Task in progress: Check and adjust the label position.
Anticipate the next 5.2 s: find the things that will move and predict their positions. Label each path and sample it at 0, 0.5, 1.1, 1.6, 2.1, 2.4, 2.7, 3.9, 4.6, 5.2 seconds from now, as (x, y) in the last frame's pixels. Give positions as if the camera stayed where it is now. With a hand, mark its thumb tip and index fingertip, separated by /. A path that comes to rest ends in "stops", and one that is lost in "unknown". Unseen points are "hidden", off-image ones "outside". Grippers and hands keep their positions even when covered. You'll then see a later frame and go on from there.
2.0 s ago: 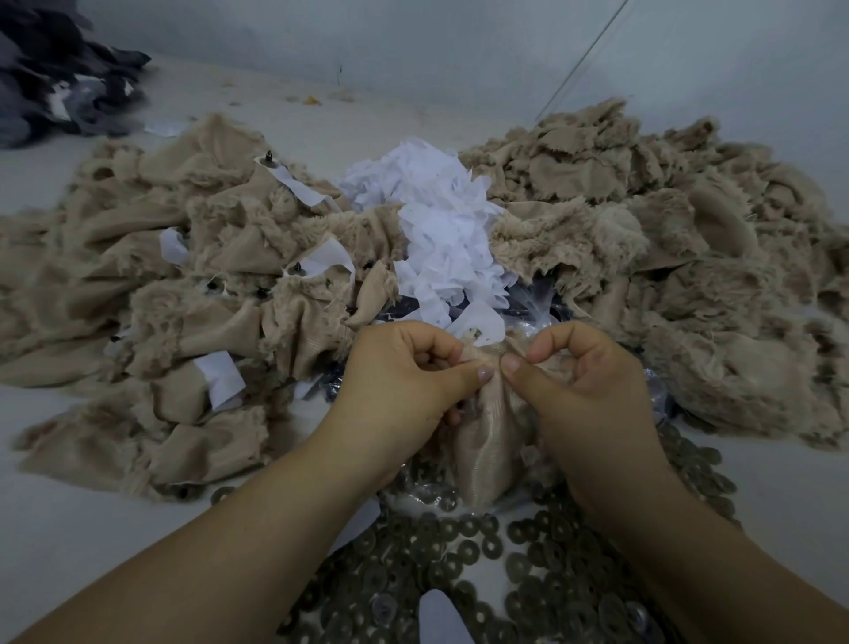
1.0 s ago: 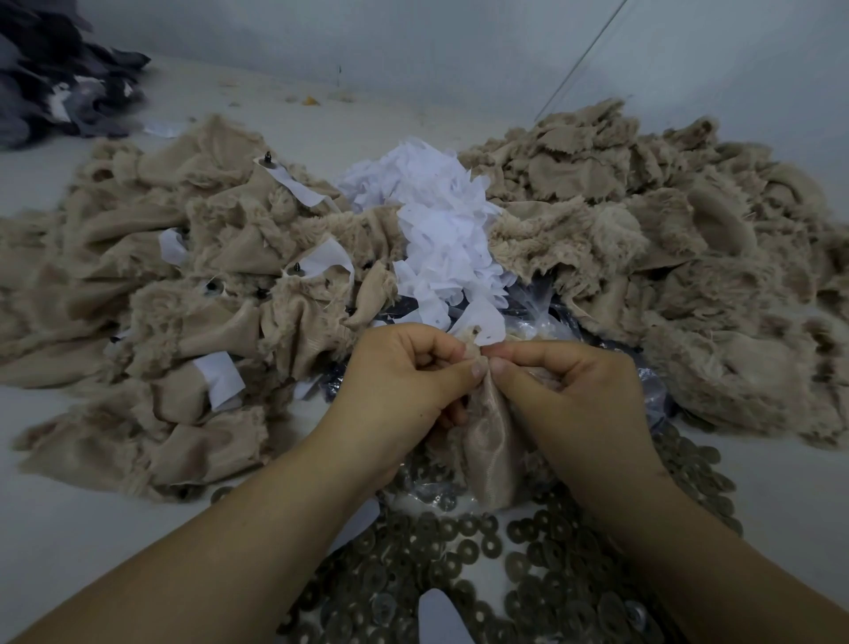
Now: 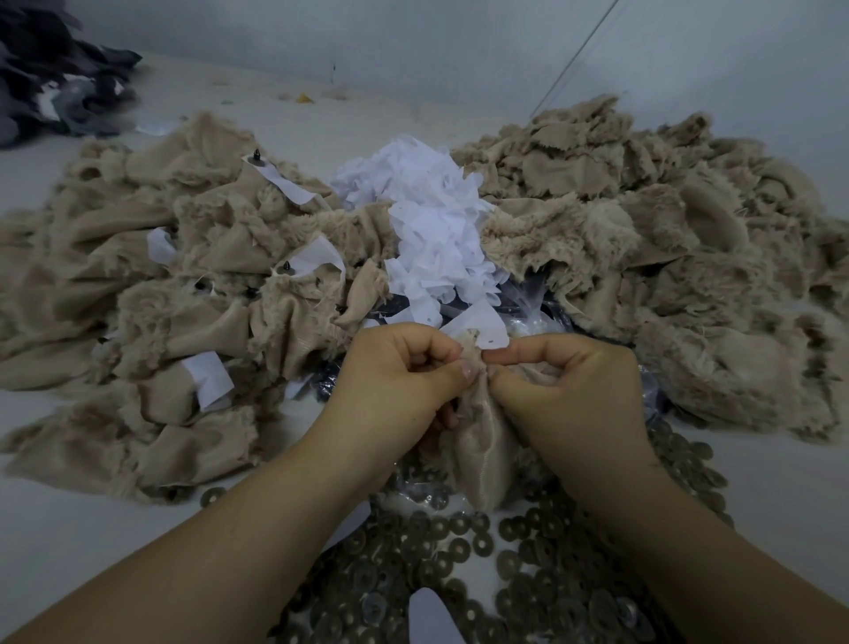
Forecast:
beige plush fabric piece: (484, 432) (484, 433) (491, 442) (482, 442) (474, 444) (471, 435) (476, 435) (478, 432) (468, 433) (451, 442)
white fabric label: (479, 325) (473, 327) (480, 328) (475, 331) (477, 339) (478, 343) (482, 356) (485, 358) (468, 366) (445, 377)
left hand: (473, 365)/(473, 377) (461, 365)/(457, 386) (459, 371)/(479, 363) (470, 369)/(475, 367) (473, 366)/(488, 355) (463, 357)/(478, 356) (469, 371)/(488, 364) (471, 366)/(479, 354) (450, 341)/(459, 311) (446, 319)/(444, 319)
right hand: (484, 367)/(484, 356) (477, 371)/(474, 353) (475, 376)/(476, 367) (477, 378)/(473, 368) (472, 389)/(465, 378) (481, 381)/(472, 371) (471, 373)/(477, 366) (487, 353)/(490, 361) (469, 368)/(473, 355) (449, 398)/(452, 339)

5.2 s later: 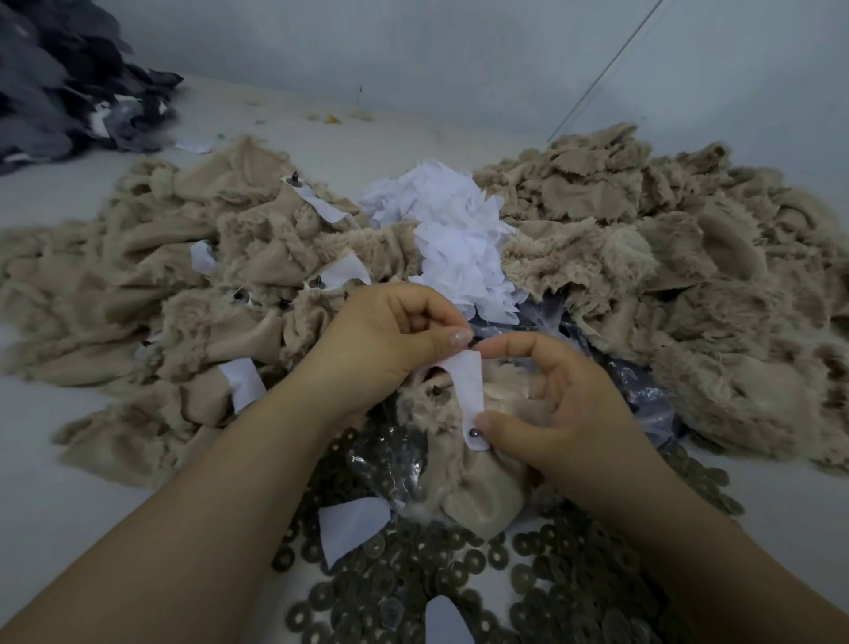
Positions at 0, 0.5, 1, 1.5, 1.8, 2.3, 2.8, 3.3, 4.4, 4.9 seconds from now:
beige plush fabric piece: (471, 454) (491, 447) (503, 440) (485, 448) (500, 448) (493, 449) (462, 434) (457, 437) (476, 457) (495, 460)
white fabric label: (467, 392) (490, 376) (495, 357) (490, 367) (488, 369) (476, 368) (460, 374) (461, 377) (466, 373) (466, 370)
left hand: (470, 337)/(467, 337) (506, 342)/(467, 352) (503, 387)/(500, 362) (477, 412)/(486, 382) (466, 399)/(484, 363) (460, 399)/(481, 386) (433, 392)/(458, 398) (443, 405)/(469, 408) (466, 404)/(469, 401) (479, 400)/(472, 390)
right hand: (469, 412)/(475, 356) (485, 374)/(510, 324) (495, 380)/(508, 339) (490, 394)/(495, 354) (480, 386)/(492, 350) (483, 386)/(477, 354) (493, 555)/(489, 515) (478, 535)/(490, 523) (488, 381)/(479, 376) (485, 380)/(458, 388)

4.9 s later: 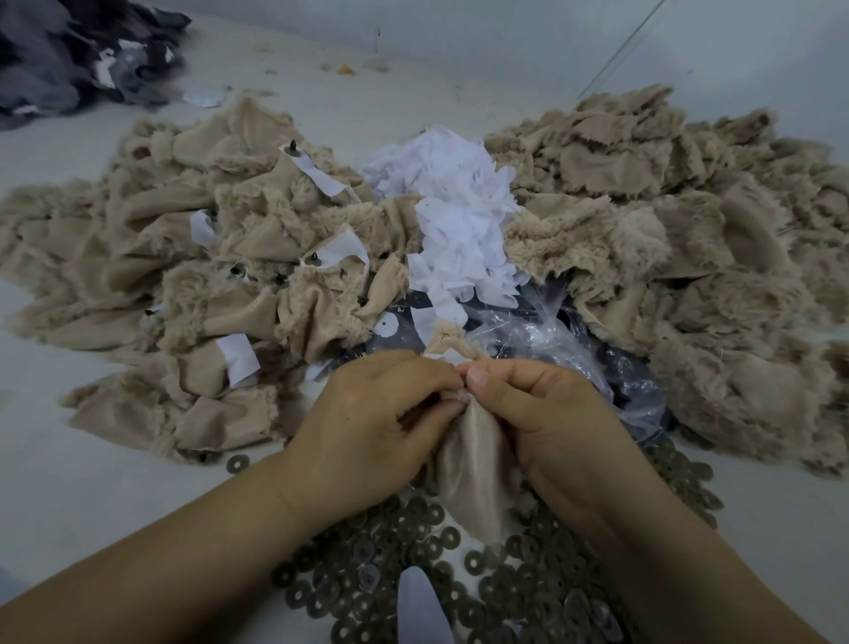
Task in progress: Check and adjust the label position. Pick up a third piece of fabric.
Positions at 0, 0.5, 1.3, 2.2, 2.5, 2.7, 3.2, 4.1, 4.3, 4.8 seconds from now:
beige plush fabric piece: (474, 449) (480, 456) (476, 436) (494, 420) (501, 451) (500, 441) (474, 351) (365, 213) (366, 225) (366, 225)
white fabric label: (452, 359) (457, 363) (465, 370) (473, 343) (502, 345) (512, 335) (499, 312) hidden hidden (387, 249)
beige plush fabric piece: (585, 242) (585, 242) (585, 242) (585, 242) (585, 242) (585, 242) (585, 242) (585, 242) (583, 235) (569, 269)
small dark washer: hidden hidden (465, 357) (484, 368) (514, 414) (515, 405) (501, 359) hidden hidden hidden
left hand: (462, 389)/(457, 379) (449, 385)/(457, 370) (454, 365)/(448, 361) (464, 370)/(468, 359) (487, 400)/(486, 355) (486, 390)/(490, 305) (491, 352)/(496, 298) (407, 292)/(415, 292) (475, 299)/(473, 307) (496, 332)/(514, 286)
right hand: (468, 372)/(445, 375) (471, 383)/(447, 391) (460, 381)/(459, 355) (507, 334)/(486, 361) (490, 359)/(485, 323) (501, 346)/(514, 293) (456, 395)/(461, 326) (501, 332)/(497, 293) (540, 307)/(544, 278) (513, 316)/(506, 320)

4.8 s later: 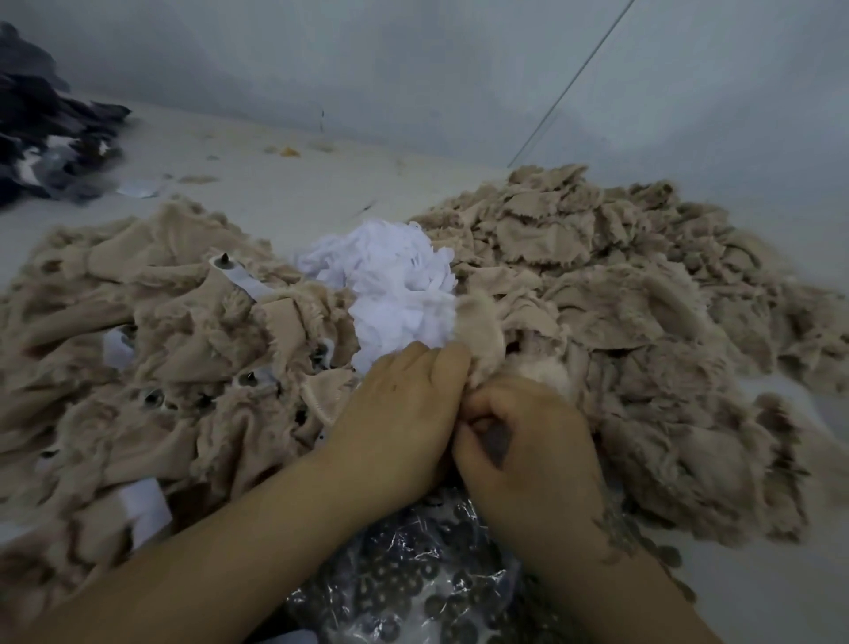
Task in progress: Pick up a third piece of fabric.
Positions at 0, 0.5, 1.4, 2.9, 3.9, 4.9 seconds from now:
beige plush fabric piece: (511, 359) (478, 415) (451, 526) (435, 497) (443, 510) (457, 498)
left hand: (445, 431)/(458, 383) (425, 457)/(456, 422) (408, 447)/(422, 402) (418, 438)/(387, 466) (406, 431)/(393, 487) (419, 434)/(407, 491)
right hand: (457, 424)/(450, 429) (519, 445)/(497, 411) (478, 414)/(441, 446) (447, 438)/(402, 449) (421, 466)/(388, 455) unknown

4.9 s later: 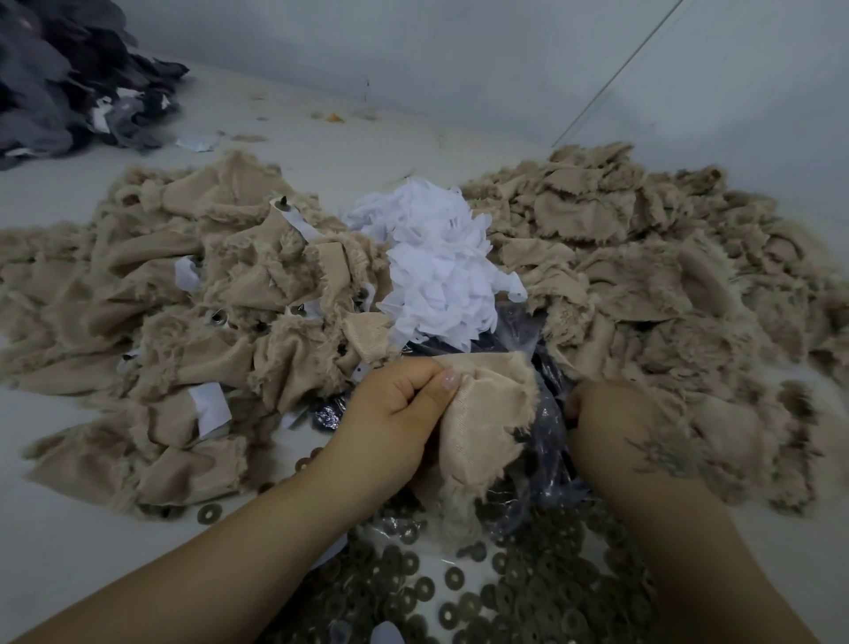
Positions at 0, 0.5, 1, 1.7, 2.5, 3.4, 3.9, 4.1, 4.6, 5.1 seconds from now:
beige plush fabric piece: (478, 432) (482, 429) (482, 430) (481, 429) (479, 419) (497, 430) (493, 431) stops
left hand: (449, 369)/(434, 417) (453, 365)/(448, 417) (452, 368)/(439, 418) (451, 368)/(443, 418) (450, 349)/(438, 393) (480, 398)/(456, 426) (480, 401)/(452, 422) (473, 390)/(444, 415) (478, 392)/(461, 413) (467, 383)/(469, 359)

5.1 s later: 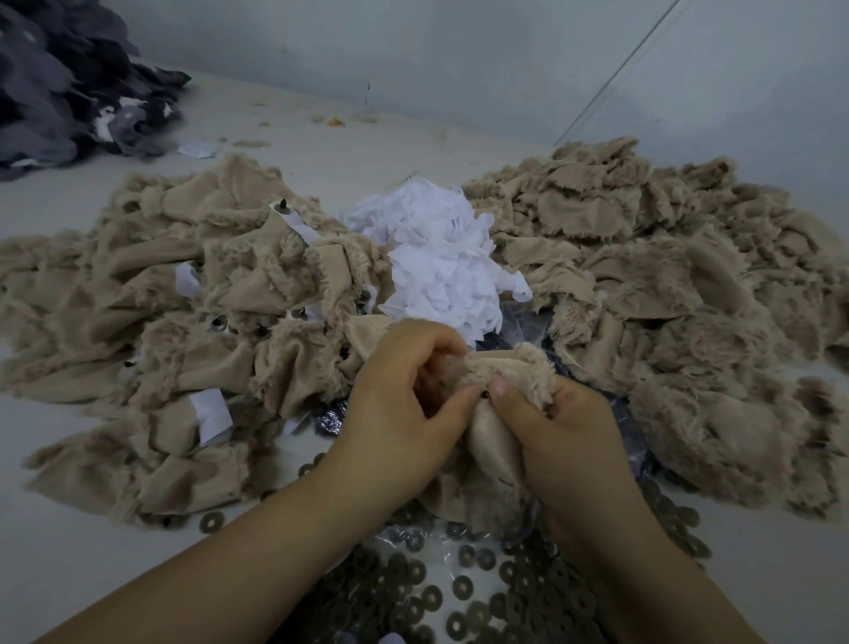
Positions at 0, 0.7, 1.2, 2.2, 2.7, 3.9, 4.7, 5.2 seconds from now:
beige plush fabric piece: (494, 434) (527, 410) (527, 408) (517, 404) (513, 402) (525, 436) (512, 435) (510, 424)
left hand: (472, 386)/(473, 361) (438, 389)/(444, 405) (459, 426)/(456, 427) (551, 550)/(537, 543) (530, 502)/(535, 503) (529, 405)/(527, 386) (506, 398)/(499, 372) (493, 544)/(490, 544)
right hand: (494, 377)/(478, 385) (574, 331)/(569, 332) (564, 331)/(567, 329) (532, 353)/(524, 353) (527, 357)/(523, 354) (507, 368)/(507, 366) (496, 376)/(494, 377) (515, 373)/(521, 376)

